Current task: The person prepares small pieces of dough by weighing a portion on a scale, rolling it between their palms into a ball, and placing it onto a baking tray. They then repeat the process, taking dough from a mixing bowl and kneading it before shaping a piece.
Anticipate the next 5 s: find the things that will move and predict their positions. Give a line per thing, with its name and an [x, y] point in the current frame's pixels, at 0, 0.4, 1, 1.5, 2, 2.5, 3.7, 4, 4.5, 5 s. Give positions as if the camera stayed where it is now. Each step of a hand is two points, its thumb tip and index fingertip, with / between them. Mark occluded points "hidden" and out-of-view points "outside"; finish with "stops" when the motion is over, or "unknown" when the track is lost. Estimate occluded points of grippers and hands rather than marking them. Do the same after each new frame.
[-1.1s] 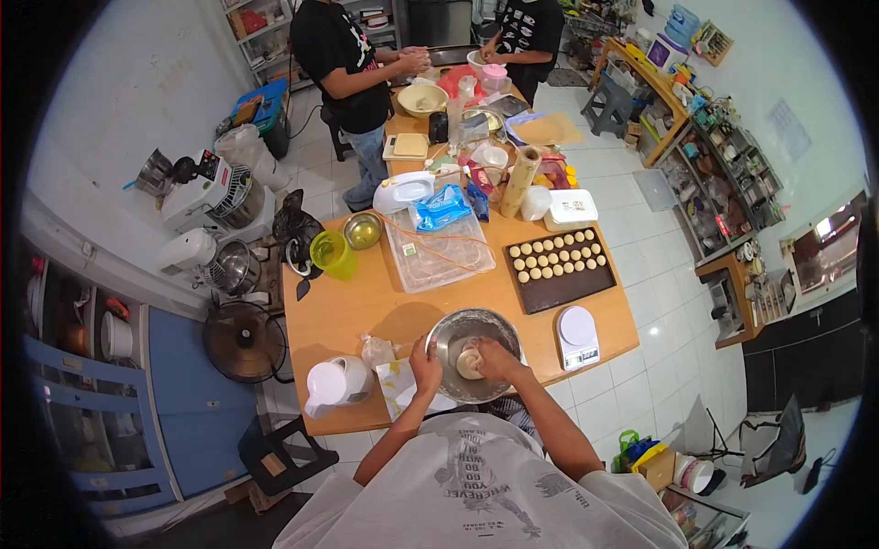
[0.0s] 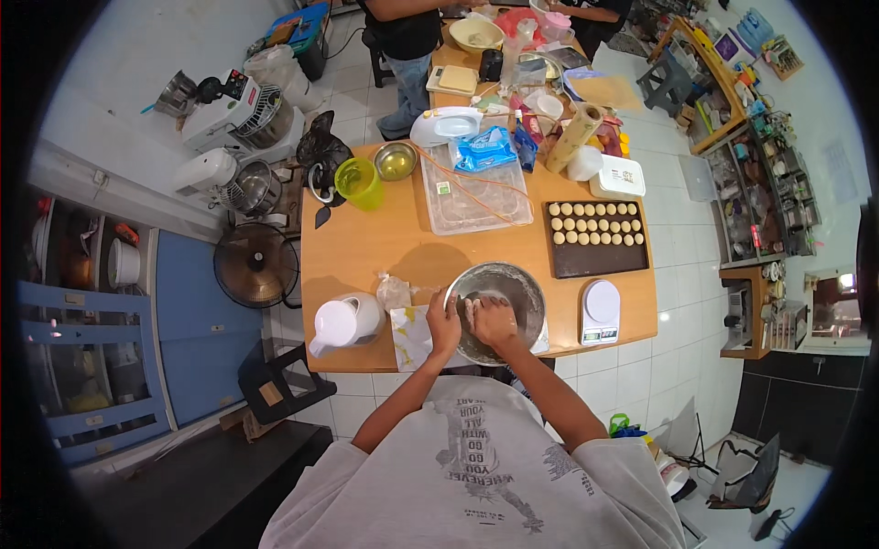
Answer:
right hand: [467, 307]/[477, 311] [466, 301]/[474, 307] [485, 322]/[479, 314] [490, 322]/[485, 299] [470, 313]/[480, 315] [463, 300]/[473, 308] [490, 330]/[486, 305] [486, 319]/[481, 296] [466, 316]/[475, 312] [461, 297]/[471, 304]

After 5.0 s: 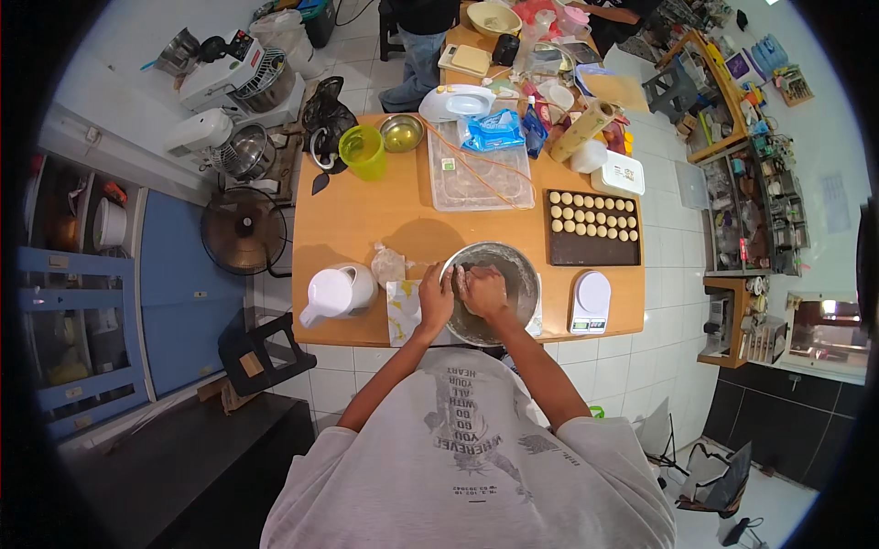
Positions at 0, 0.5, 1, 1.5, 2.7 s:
right hand: [458, 274]/[468, 282] [462, 262]/[467, 271] [479, 313]/[476, 295] [474, 306]/[471, 282] [459, 273]/[464, 283]

